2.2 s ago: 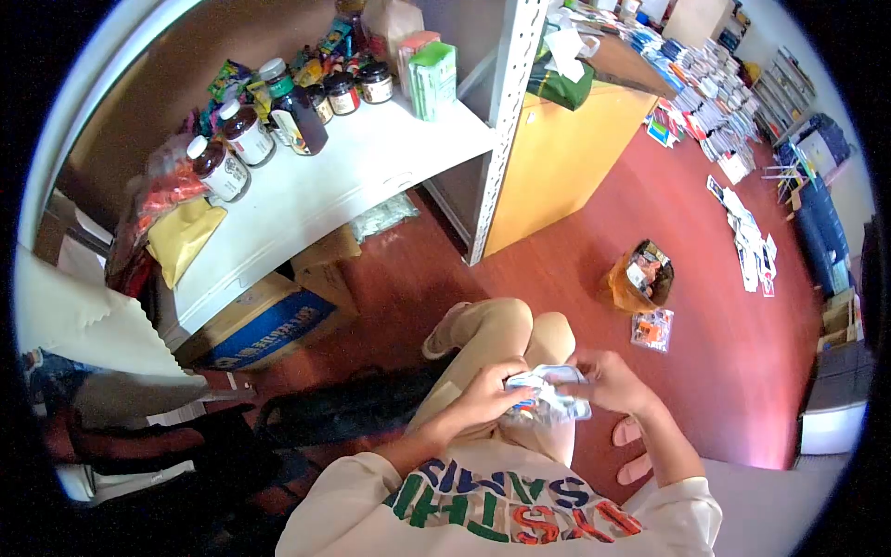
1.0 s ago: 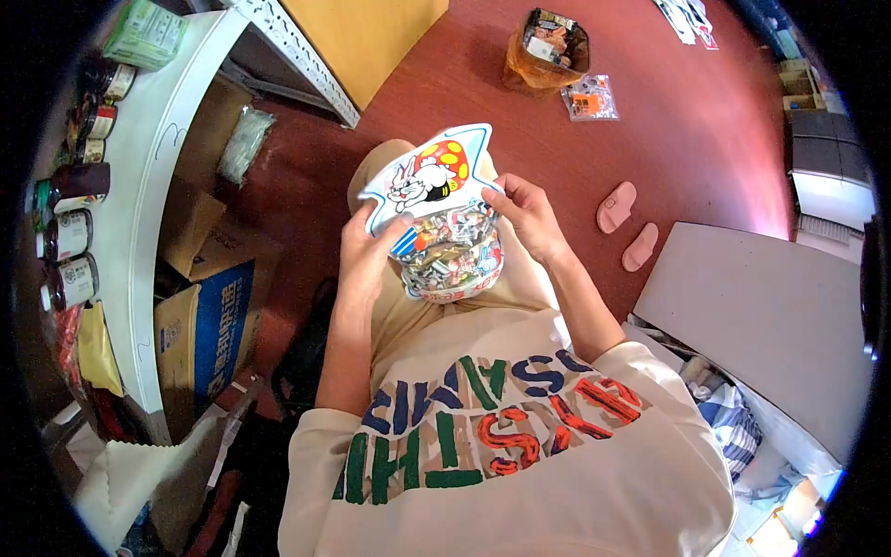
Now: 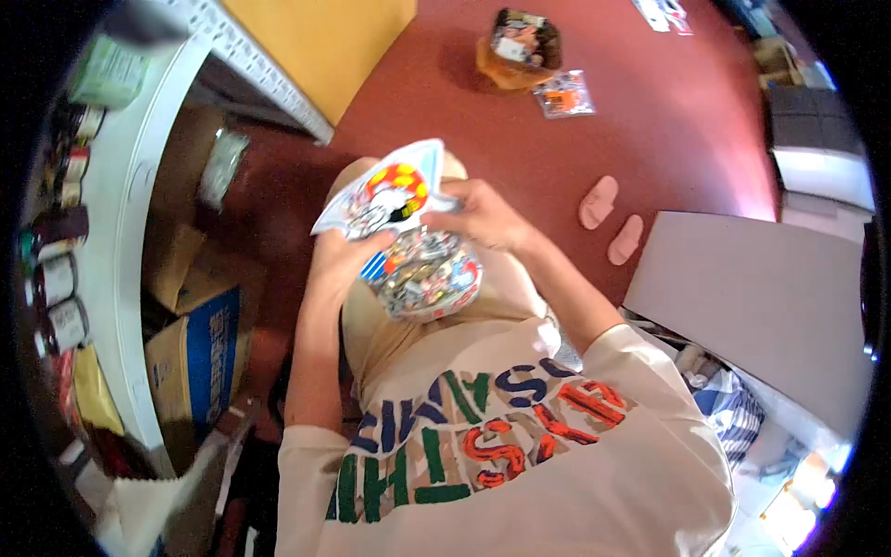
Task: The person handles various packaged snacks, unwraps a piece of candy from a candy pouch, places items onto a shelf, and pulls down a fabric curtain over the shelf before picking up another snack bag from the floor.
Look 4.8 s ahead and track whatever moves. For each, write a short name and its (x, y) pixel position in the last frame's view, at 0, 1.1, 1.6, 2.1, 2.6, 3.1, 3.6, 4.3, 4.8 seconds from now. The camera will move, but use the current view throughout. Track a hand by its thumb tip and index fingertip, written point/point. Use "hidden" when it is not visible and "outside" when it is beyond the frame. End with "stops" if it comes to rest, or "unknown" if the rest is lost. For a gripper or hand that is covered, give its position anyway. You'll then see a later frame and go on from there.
White Rabbit candy pouch: (408, 234) (409, 237) (412, 240) (353, 277) hidden hidden hidden (54, 159) hidden
left hand: (394, 230)/(383, 198) (397, 235)/(388, 206) (375, 244)/(377, 229) (307, 265)/(310, 244) (71, 333)/(61, 310) (125, 354)/(123, 338) (92, 399)/(87, 383) (118, 386)/(121, 373) unknown
right hand: (425, 222)/(418, 207) (422, 230)/(414, 215) (421, 230)/(410, 208) (384, 234)/(386, 235) unknown

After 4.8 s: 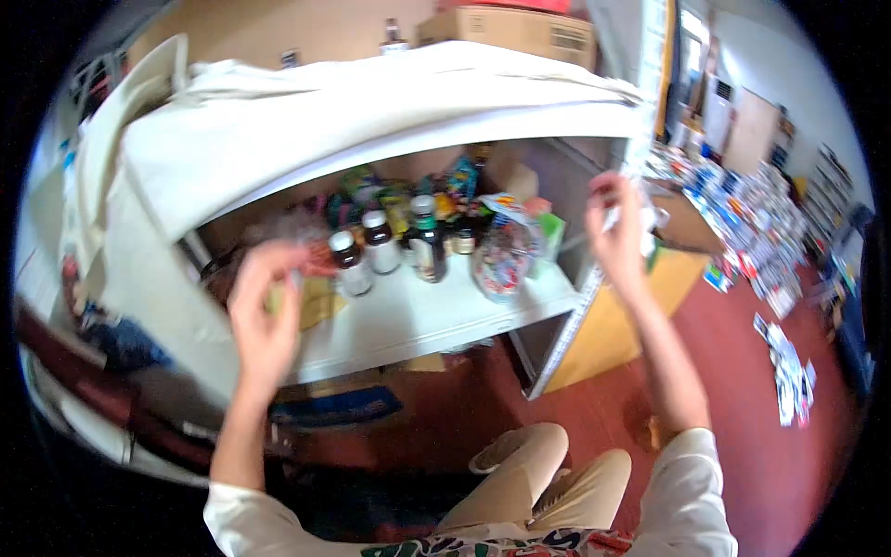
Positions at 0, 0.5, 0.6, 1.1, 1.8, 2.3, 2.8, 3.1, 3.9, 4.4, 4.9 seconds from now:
cream fabric curtain: (278, 139) (240, 144) (262, 129) (247, 156) (364, 329) (385, 353) (387, 338) (401, 295) (411, 366) stops
left hand: (291, 278)/(300, 264) (93, 124)/(85, 96) (97, 124)/(93, 104) unknown
right hand: (594, 203)/(598, 187) (506, 63)/(509, 51) (503, 65)/(507, 56) (631, 41)/(627, 37) (616, 285)/(591, 279) (582, 363)/(588, 356) (588, 360)/(594, 359) (599, 367)/(605, 369) (656, 493)/(652, 499) (694, 494)/(691, 497) (677, 476)/(671, 482)

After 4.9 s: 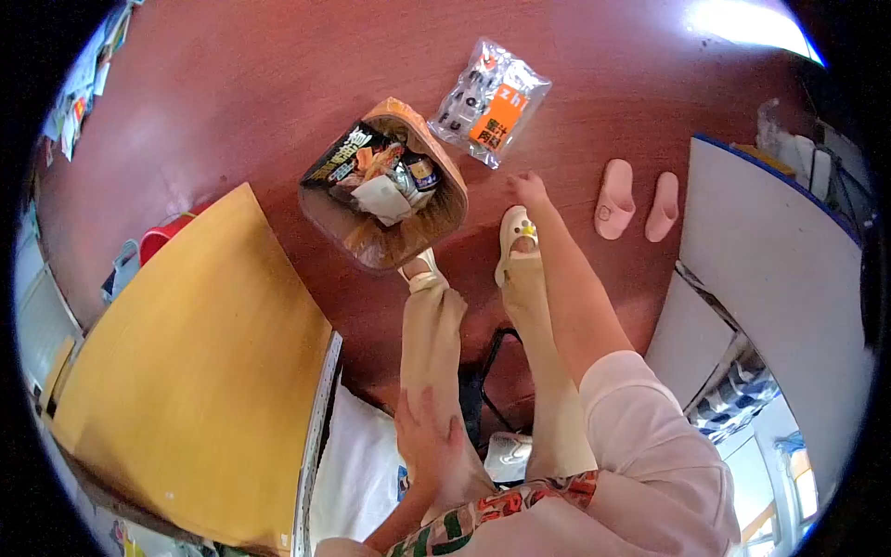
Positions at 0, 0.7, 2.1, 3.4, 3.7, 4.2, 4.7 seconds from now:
clear snack bag with orange label: (490, 103) (531, 102) hidden hidden hidden hidden hidden
right hand: (507, 178)/(512, 177) (544, 123)/(542, 123) unknown

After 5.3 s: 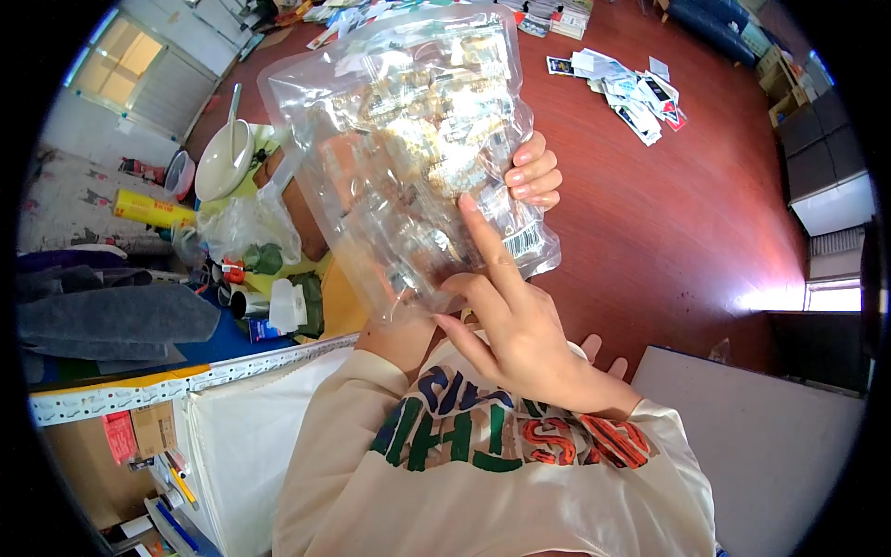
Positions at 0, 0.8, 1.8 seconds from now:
clear snack bag with orange label: (415, 160) (448, 151) (462, 156)
left hand: (496, 158)/(513, 162) (530, 153)/(546, 162) (534, 145)/(557, 149)
right hand: (452, 315)/(464, 291) (468, 304)/(486, 292) (483, 284)/(501, 278)

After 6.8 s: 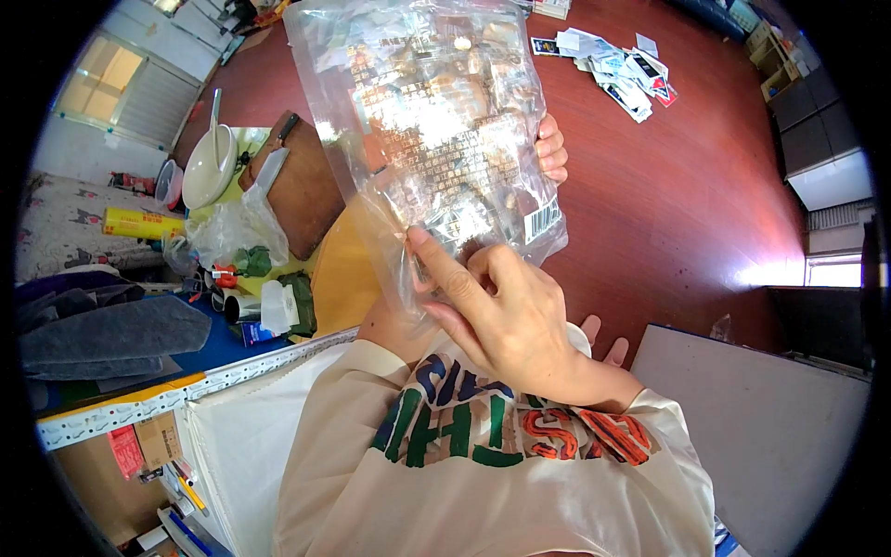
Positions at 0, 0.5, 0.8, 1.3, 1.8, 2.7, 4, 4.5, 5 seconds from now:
clear snack bag with orange label: hidden hidden hidden (415, 146) (411, 148) (470, 184) (507, 151) (522, 148) (534, 142)
right hand: (446, 309)/(426, 242) (448, 302)/(437, 234) (455, 298)/(445, 230) (467, 291)/(463, 222) (495, 263)/(498, 201) (561, 211)/(549, 196) (574, 188)/(569, 173) (586, 186)/(587, 176) (590, 194)/(607, 186)

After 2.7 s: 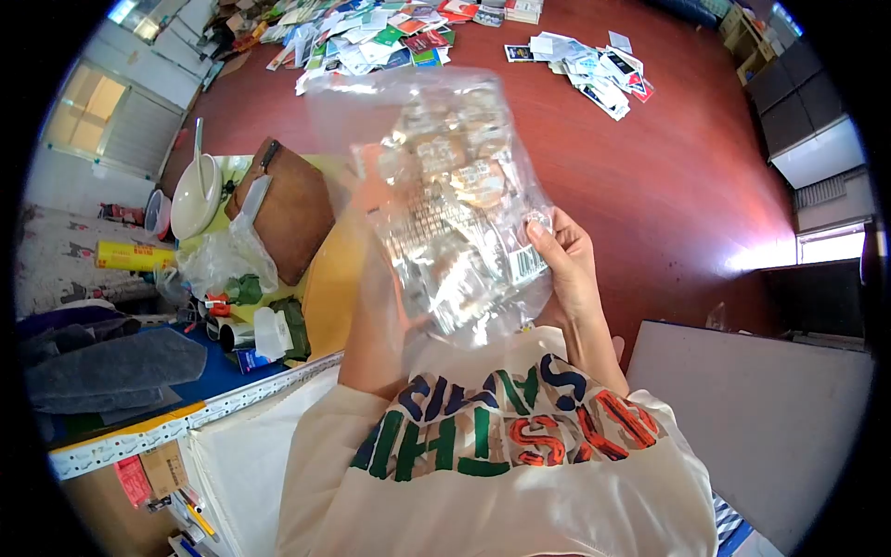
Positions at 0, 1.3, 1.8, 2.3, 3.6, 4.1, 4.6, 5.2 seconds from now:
clear snack bag with orange label: (439, 206) (470, 172) (484, 167) (496, 160) (482, 186) (489, 181) stops
left hand: (410, 154)/(443, 162) (423, 208)/(424, 254) (422, 193)/(438, 229) (408, 198)/(423, 203) (422, 204)/(436, 248) (434, 192)/(444, 233) (446, 196)/(457, 220) (437, 198)/(445, 235)
right hand: (529, 225)/(518, 210) (540, 201)/(537, 186) (551, 198)/(554, 186) (556, 206)/(574, 195) (546, 206)/(545, 195) (551, 203)/(545, 192) stops

